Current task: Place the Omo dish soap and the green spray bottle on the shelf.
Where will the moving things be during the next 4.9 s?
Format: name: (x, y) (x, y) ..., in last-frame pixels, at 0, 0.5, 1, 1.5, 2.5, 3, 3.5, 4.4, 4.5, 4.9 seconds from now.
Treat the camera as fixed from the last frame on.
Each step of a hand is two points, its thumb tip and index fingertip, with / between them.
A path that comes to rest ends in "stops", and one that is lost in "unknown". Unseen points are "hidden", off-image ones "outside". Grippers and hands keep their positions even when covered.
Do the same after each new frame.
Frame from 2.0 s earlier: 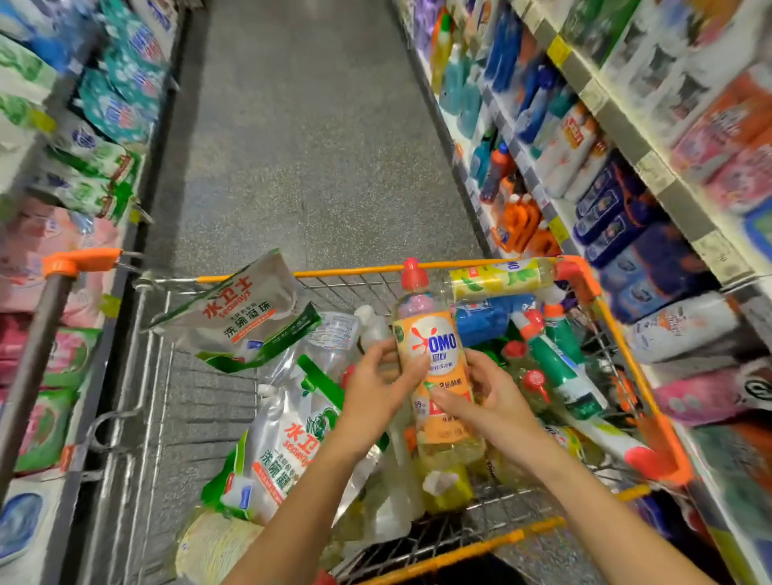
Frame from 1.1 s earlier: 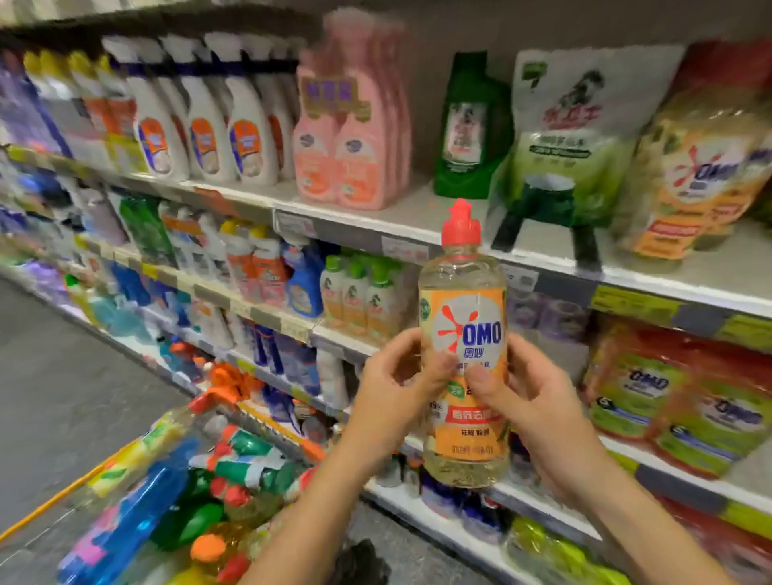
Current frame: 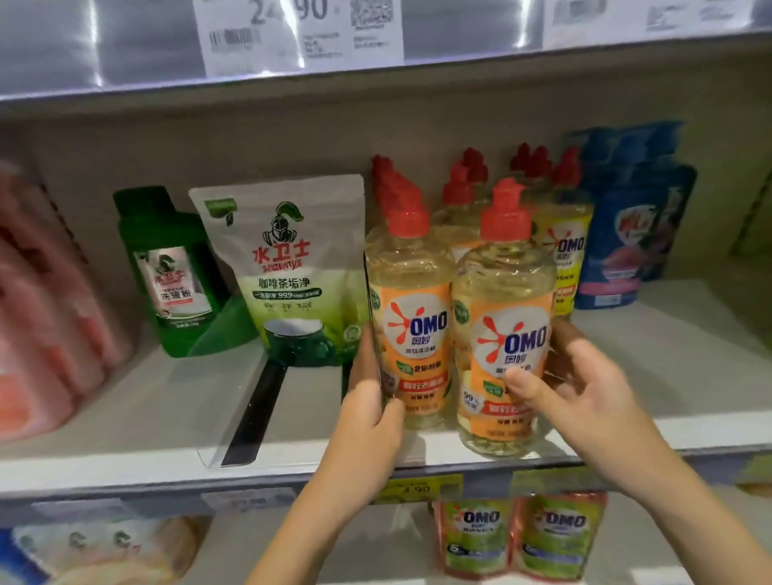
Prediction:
orange-label OMO dish soap bottle: (503, 338) (485, 302) (482, 298) stops
left hand: (397, 395)/(405, 378) (390, 398)/(373, 319) (413, 398)/(369, 311) (337, 531)/(342, 498) unknown
right hand: (510, 371)/(509, 317) (481, 329)/(479, 288) (471, 338)/(492, 292) (412, 522)/(409, 506) unknown

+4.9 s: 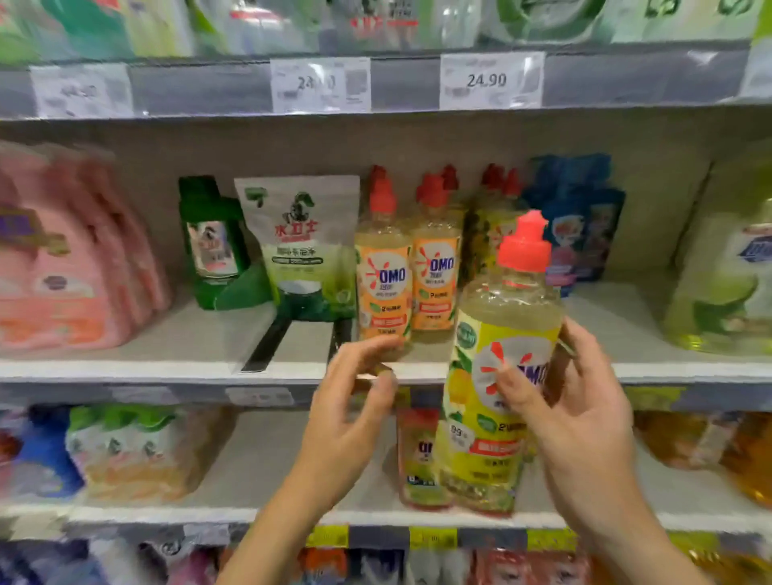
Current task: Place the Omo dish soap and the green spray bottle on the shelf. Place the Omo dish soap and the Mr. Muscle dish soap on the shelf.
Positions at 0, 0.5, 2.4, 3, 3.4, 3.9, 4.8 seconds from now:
yellow-label OMO dish soap bottle: (501, 380) (521, 280) (463, 230) (453, 216) stops
left hand: (400, 374)/(403, 334) (409, 309)/(359, 253) (411, 329)/(370, 265) (308, 396)/(312, 400) outside outside outside
right hand: (512, 370)/(527, 305) (520, 277)/(547, 240) (459, 283)/(456, 276) (417, 337)/(410, 342) outside outside outside

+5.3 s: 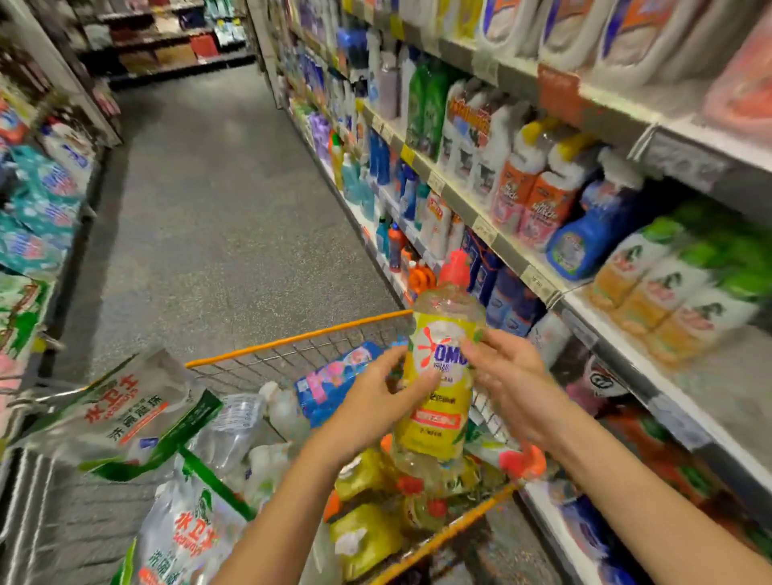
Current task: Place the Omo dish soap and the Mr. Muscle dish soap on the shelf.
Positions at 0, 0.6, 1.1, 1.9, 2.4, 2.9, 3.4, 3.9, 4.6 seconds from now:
yellow-label OMO dish soap bottle: (440, 374) outside hidden hidden hidden hidden hidden hidden hidden
left hand: (443, 376)/(435, 360) outside unknown

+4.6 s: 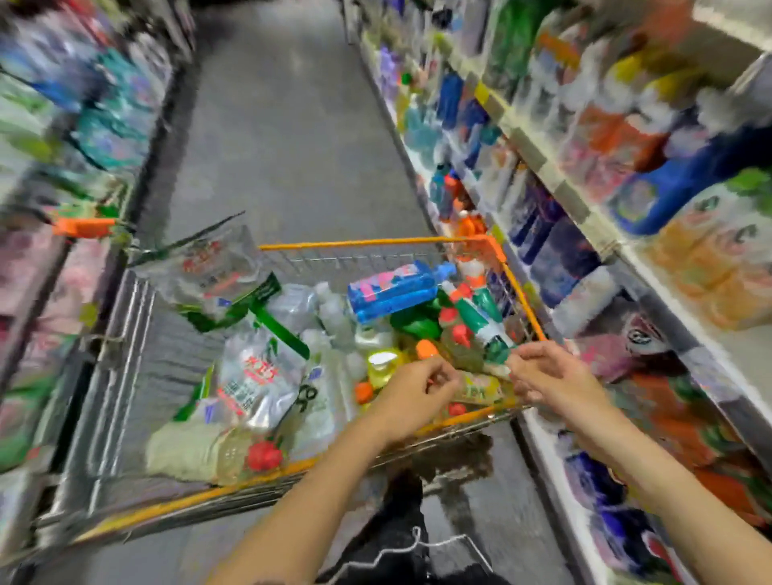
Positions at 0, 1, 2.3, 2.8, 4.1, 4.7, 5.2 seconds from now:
yellow-label OMO dish soap bottle: (476, 387) (466, 377) (515, 284) outside hidden hidden hidden
left hand: (455, 382)/(457, 384) (402, 356)/(402, 348) (520, 257)/(545, 270) outside unknown
right hand: (505, 364)/(510, 362) (450, 389)/(451, 353) (549, 248)/(544, 221) outside unknown

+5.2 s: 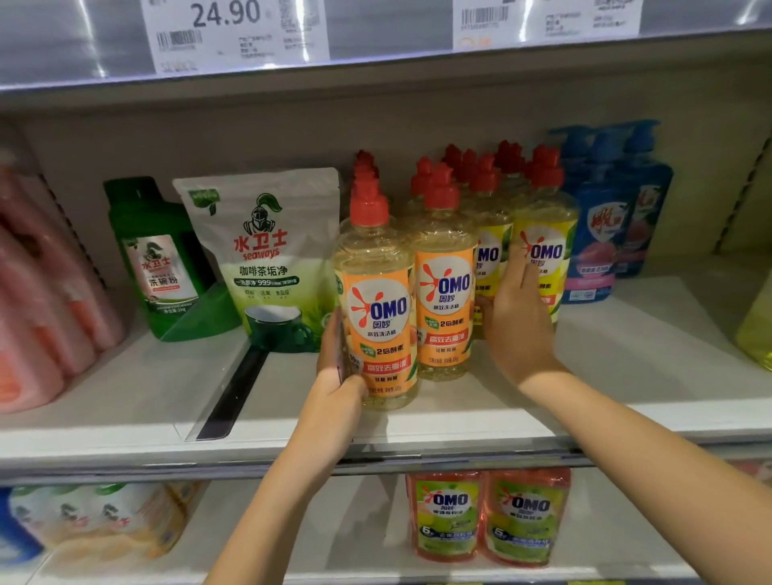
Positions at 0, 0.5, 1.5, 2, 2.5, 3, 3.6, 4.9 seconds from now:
left hand: (358, 380)/(347, 305) (378, 367)/(344, 299) unknown
right hand: (492, 286)/(517, 239) (487, 288)/(513, 255) outside outside outside outside unknown

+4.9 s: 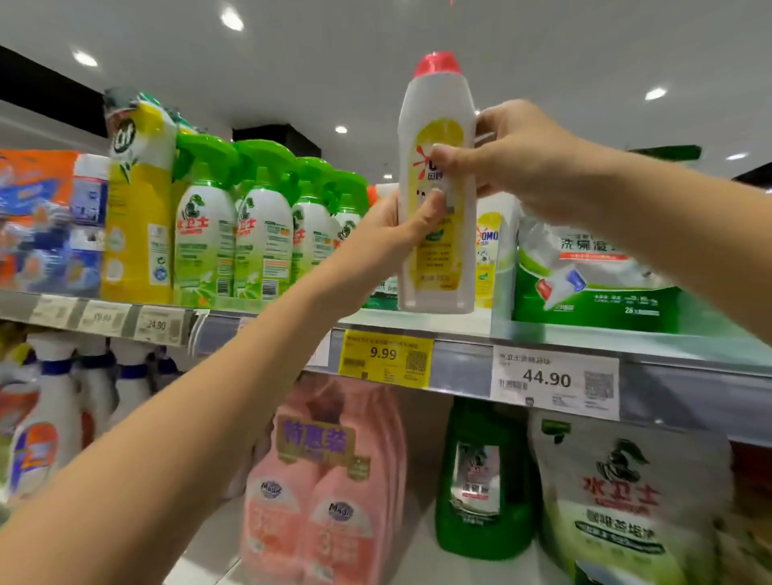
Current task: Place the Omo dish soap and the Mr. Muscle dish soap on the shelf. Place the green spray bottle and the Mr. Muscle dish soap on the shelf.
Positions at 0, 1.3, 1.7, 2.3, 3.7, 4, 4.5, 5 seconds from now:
white OMO bottle with red cap: (437, 187) (494, 234) stops
green spray bottle: outside outside outside outside outside hidden outside (323, 194)
left hand: (439, 198)/(448, 201) (421, 228)/(420, 227) (270, 495)/(301, 541) unknown
right hand: (425, 155)/(430, 163) (490, 213)/(508, 215) outside unknown

